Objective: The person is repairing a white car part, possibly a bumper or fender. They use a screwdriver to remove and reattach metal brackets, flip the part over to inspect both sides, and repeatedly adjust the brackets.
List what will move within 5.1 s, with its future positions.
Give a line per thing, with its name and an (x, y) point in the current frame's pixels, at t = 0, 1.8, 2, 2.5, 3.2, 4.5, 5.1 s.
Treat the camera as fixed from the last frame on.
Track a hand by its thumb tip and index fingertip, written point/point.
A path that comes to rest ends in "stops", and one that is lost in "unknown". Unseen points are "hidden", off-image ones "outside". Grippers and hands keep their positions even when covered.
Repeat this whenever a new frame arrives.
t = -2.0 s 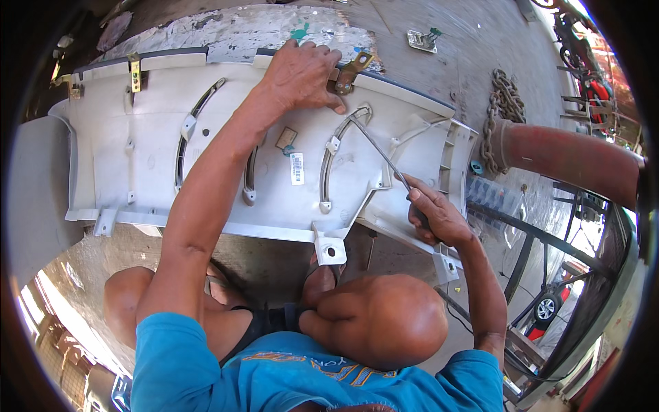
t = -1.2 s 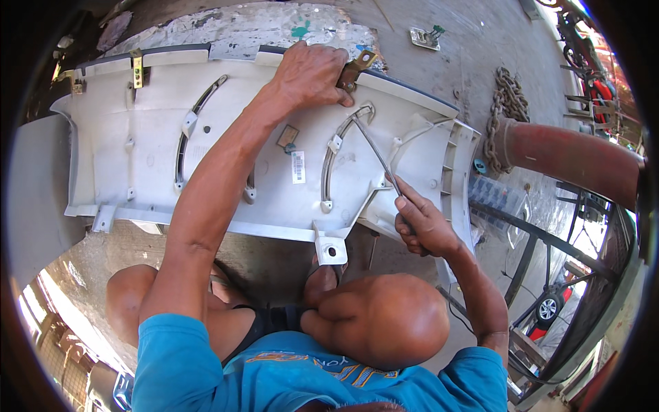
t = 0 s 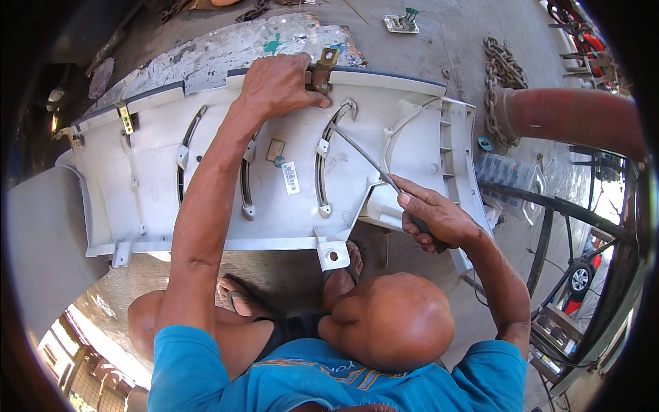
long screwdriver with dark handle: (391, 182) (438, 150) (441, 181) (421, 276) (387, 254) (404, 266) (404, 266)
white car panel with curved slots: (259, 165) (241, 226) (234, 153) (226, 150) (241, 155) (246, 155) (241, 144)
white car panel with raised curved fins: (420, 160) (424, 248) (413, 231) (402, 248) (424, 232) (432, 172) (436, 166)
left hand: (325, 107)/(300, 76) (226, 122)/(220, 83) (202, 142)/(196, 102) (185, 216)/(178, 194) (191, 223)/(184, 215) (240, 228)/(238, 212) (224, 222)/(226, 213)
right hand: (399, 197)/(390, 180) (462, 193)/(453, 158) (464, 237)/(464, 198) (428, 317)/(419, 309) (389, 277)/(394, 266) (326, 176)/(326, 168) (321, 180)/(322, 180)

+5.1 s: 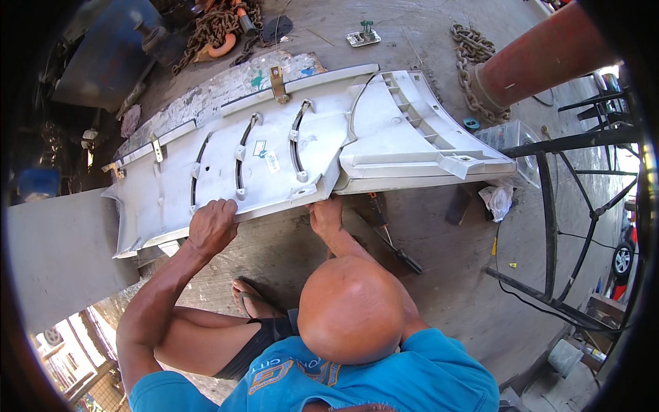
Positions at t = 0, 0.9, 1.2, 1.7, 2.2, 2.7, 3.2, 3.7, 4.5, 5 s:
white car panel with curved slots: (235, 157) (232, 158) (230, 158) (186, 88) (140, 104) (103, 104) (91, 126) (110, 92) (95, 98) (114, 114)
white car panel with raised curved fins: (386, 139) (383, 142) (378, 137) (307, 161) (285, 172) (277, 174) stops
left hand: (229, 220)/(229, 211) (225, 213)/(221, 204) (223, 209)/(217, 201) (164, 158)/(151, 149) (129, 158)/(117, 138) (96, 154)/(81, 133) (58, 100)/(63, 88) unknown
right hand: (312, 182)/(313, 183) (318, 183)/(319, 177) (319, 182)/(322, 174) (320, 181)/(320, 175) (321, 182)/(325, 173) (325, 189)/(322, 185) (327, 194)/(323, 195) (323, 232)/(321, 228) outside (260, 22)/outside

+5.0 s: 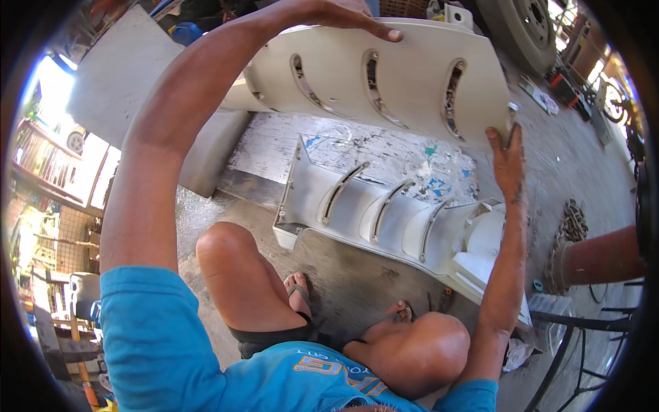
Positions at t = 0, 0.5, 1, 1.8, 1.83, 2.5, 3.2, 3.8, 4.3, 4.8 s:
white car panel with curved slots: (350, 77) (360, 97) (378, 113) (388, 130) (388, 128) (380, 128) (404, 127) stops
white car panel with raised curved fins: (404, 227) (404, 227) (404, 227) (404, 227) (404, 227) (404, 227) (404, 227) (420, 228) stops
left hand: (400, 38)/(367, 39) (397, 68)/(365, 59) (405, 78)/(379, 77) (383, 102)/(374, 85) (380, 104)/(371, 87) (290, 146)/(285, 135) (363, 300)/(387, 262) (379, 261)/(395, 228) (374, 249)/(393, 228) (373, 249)/(393, 228)
right hand: (488, 127)/(508, 120) (463, 134)/(479, 133) (460, 138)/(469, 136) (453, 132)/(458, 141) (452, 133)/(457, 142) (458, 143)/(471, 133) (469, 302)/(456, 295) (468, 297)/(464, 281) (444, 282)/(448, 275) (451, 279)/(456, 268)

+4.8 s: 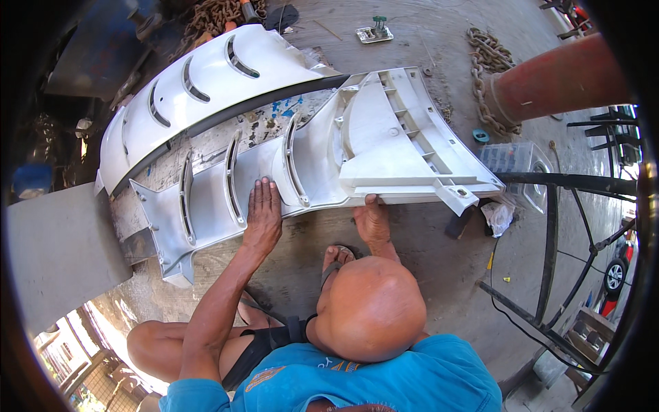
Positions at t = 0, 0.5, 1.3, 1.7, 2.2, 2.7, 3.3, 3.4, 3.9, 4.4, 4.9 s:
white car panel with raised curved fins: (295, 167) (296, 166) (293, 180) (294, 181) (263, 73) hidden (68, 89) (73, 97) (91, 141) (88, 196) (55, 201)
left hand: (269, 214)/(270, 183) (273, 212)/(272, 187) (281, 229)/(279, 204) (264, 241)/(267, 217) (187, 222)/(166, 198) (30, 194)/(34, 151) (40, 166)/(63, 138) (42, 164)/(69, 129) (46, 153)/(75, 108) (71, 151)/(85, 153) (61, 155)/(72, 159)
right hand: (365, 196)/(367, 176) (363, 196)/(364, 177) (363, 159)/(335, 147) (369, 155)/(339, 140) (416, 12)/outside unknown

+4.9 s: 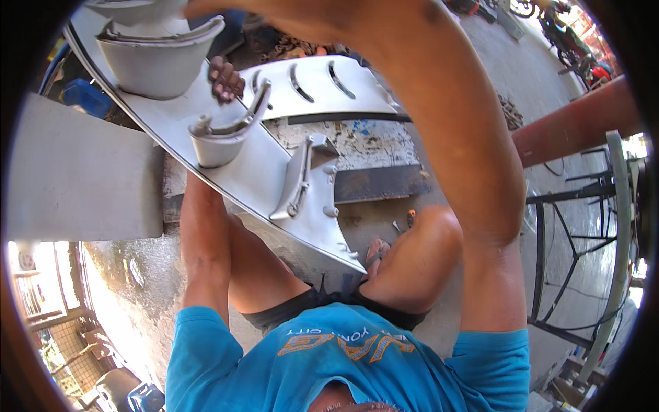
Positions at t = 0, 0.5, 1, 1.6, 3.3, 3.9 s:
white car panel with raised curved fins: (180, 98) (172, 83) (168, 84) (185, 74) (269, 66) (278, 66)
left hand: (201, 71)/(209, 80) (212, 73)/(218, 84) (212, 73)/(222, 81) (218, 74)/(231, 84) (219, 78)/(202, 66) (212, 75)/(209, 64)

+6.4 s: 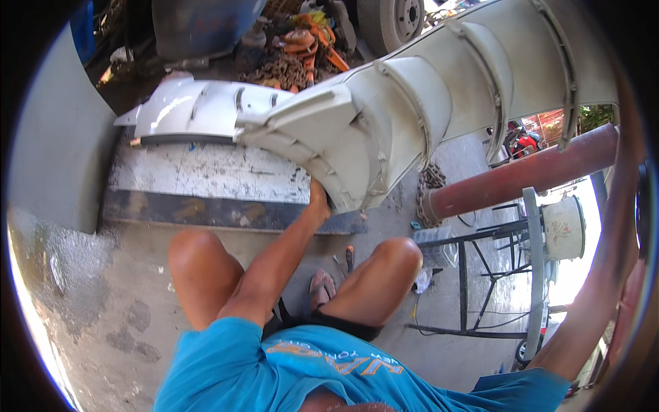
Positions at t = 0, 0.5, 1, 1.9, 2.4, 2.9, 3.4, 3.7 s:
white car panel with raised curved fins: (422, 108) (422, 122) (434, 123) (400, 120) (400, 129) (394, 130) (399, 136) (392, 137)
left hand: (313, 172)/(332, 173) (310, 169)/(330, 173) (291, 139)/(303, 156) (223, 118)/(231, 136) (224, 126)/(230, 141) (222, 129)/(230, 142) (223, 134)/(230, 142) (220, 136)/(229, 144)

